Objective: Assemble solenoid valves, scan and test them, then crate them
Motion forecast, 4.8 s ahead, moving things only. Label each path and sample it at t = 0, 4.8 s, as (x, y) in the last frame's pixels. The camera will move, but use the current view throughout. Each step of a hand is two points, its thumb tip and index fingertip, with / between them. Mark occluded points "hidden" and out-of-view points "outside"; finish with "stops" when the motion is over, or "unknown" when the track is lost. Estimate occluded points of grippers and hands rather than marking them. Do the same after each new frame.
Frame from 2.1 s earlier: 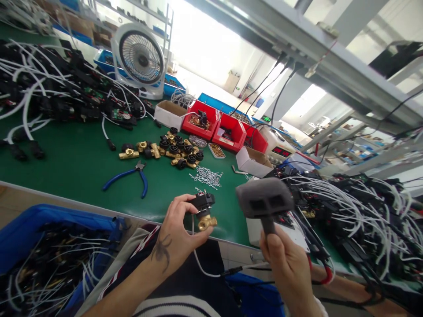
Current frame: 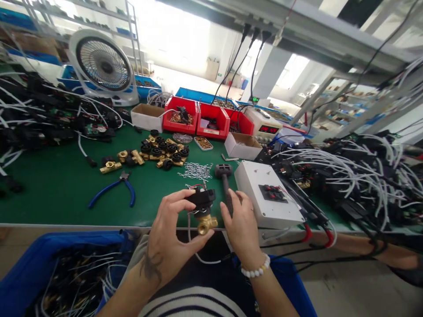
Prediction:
right hand: (227, 202)/(227, 190) (252, 162)/(257, 177)

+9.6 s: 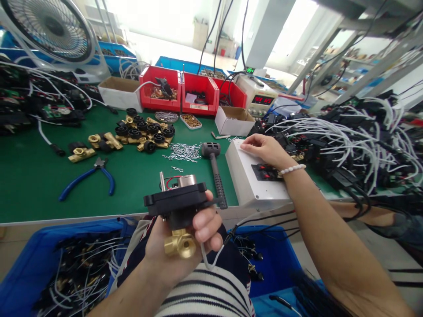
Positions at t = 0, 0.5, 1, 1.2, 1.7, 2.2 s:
black actuator with brass valve body: (178, 212) (184, 220) (183, 225) (180, 226) (184, 212) (195, 210)
left hand: (199, 204)/(210, 196) (198, 201)/(221, 190) (201, 203)/(228, 191) (199, 198)/(229, 191) (196, 201)/(222, 190) (193, 193)/(219, 190)
right hand: (240, 146)/(243, 147) (241, 138)/(245, 147) stops

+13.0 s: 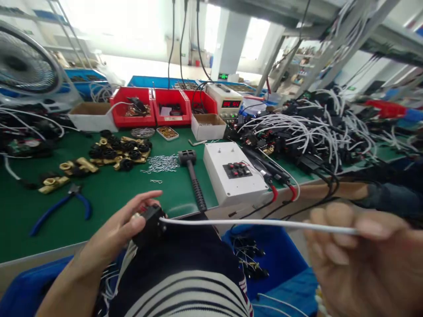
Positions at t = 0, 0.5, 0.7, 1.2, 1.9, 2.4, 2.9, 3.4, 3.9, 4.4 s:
black actuator with open circuit board and white cable: (149, 225) (111, 187) (114, 189) (114, 189) (114, 189) (114, 189) (114, 189) (121, 183) (162, 209) (166, 226)
white test cable with black connector: hidden hidden hidden (239, 220) (244, 226) (237, 227) (229, 228) (198, 219) (198, 219) hidden
left hand: (153, 207)/(161, 193) (153, 207)/(153, 192) (208, 241)/(215, 234) (207, 243)/(210, 228) (203, 241)/(207, 227) (202, 241)/(208, 228) (199, 235)/(200, 220) (134, 179)/(109, 172) (168, 224)/(156, 189) (169, 242)/(164, 203)
right hand: (380, 225)/(338, 232) (198, 241)/(188, 244) (190, 260)/(185, 266) (232, 211)/(233, 212) (261, 223)/(258, 218) (246, 221)/(243, 220) (236, 223)/(229, 227) (237, 176)/(234, 182) (220, 145)/(219, 152) (218, 151)/(221, 153)

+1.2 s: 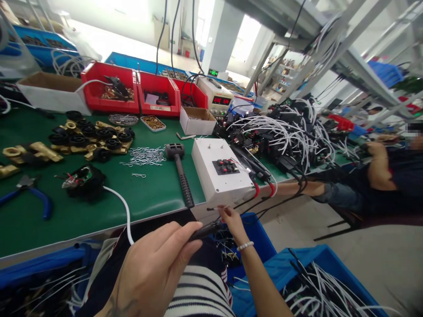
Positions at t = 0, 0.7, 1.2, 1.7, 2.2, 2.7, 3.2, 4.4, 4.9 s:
black actuator with open circuit board and white cable: (85, 183) (85, 183) (85, 183) (85, 183) (93, 176) (147, 206) (152, 225) (132, 202) (120, 196)
white test cable with black connector: (223, 214) (235, 221) (229, 223) (218, 223) (186, 215) (186, 215) hidden hidden hidden
left hand: (196, 240)/(199, 224) (191, 238)/(195, 223) (191, 239)/(197, 224) (188, 232)/(188, 216) (111, 172)/(76, 162) (153, 222)/(139, 184) (154, 241)/(150, 199) (112, 181)/(118, 184) (6, 160)/outside
right hand: (217, 205)/(218, 207) (250, 217)/(246, 213) (236, 216)/(233, 216) (224, 218)/(216, 222) (228, 172)/(223, 178) (209, 139)/(208, 147) (207, 146)/(210, 148) (132, 215)/(137, 184) (138, 204)/(138, 188)

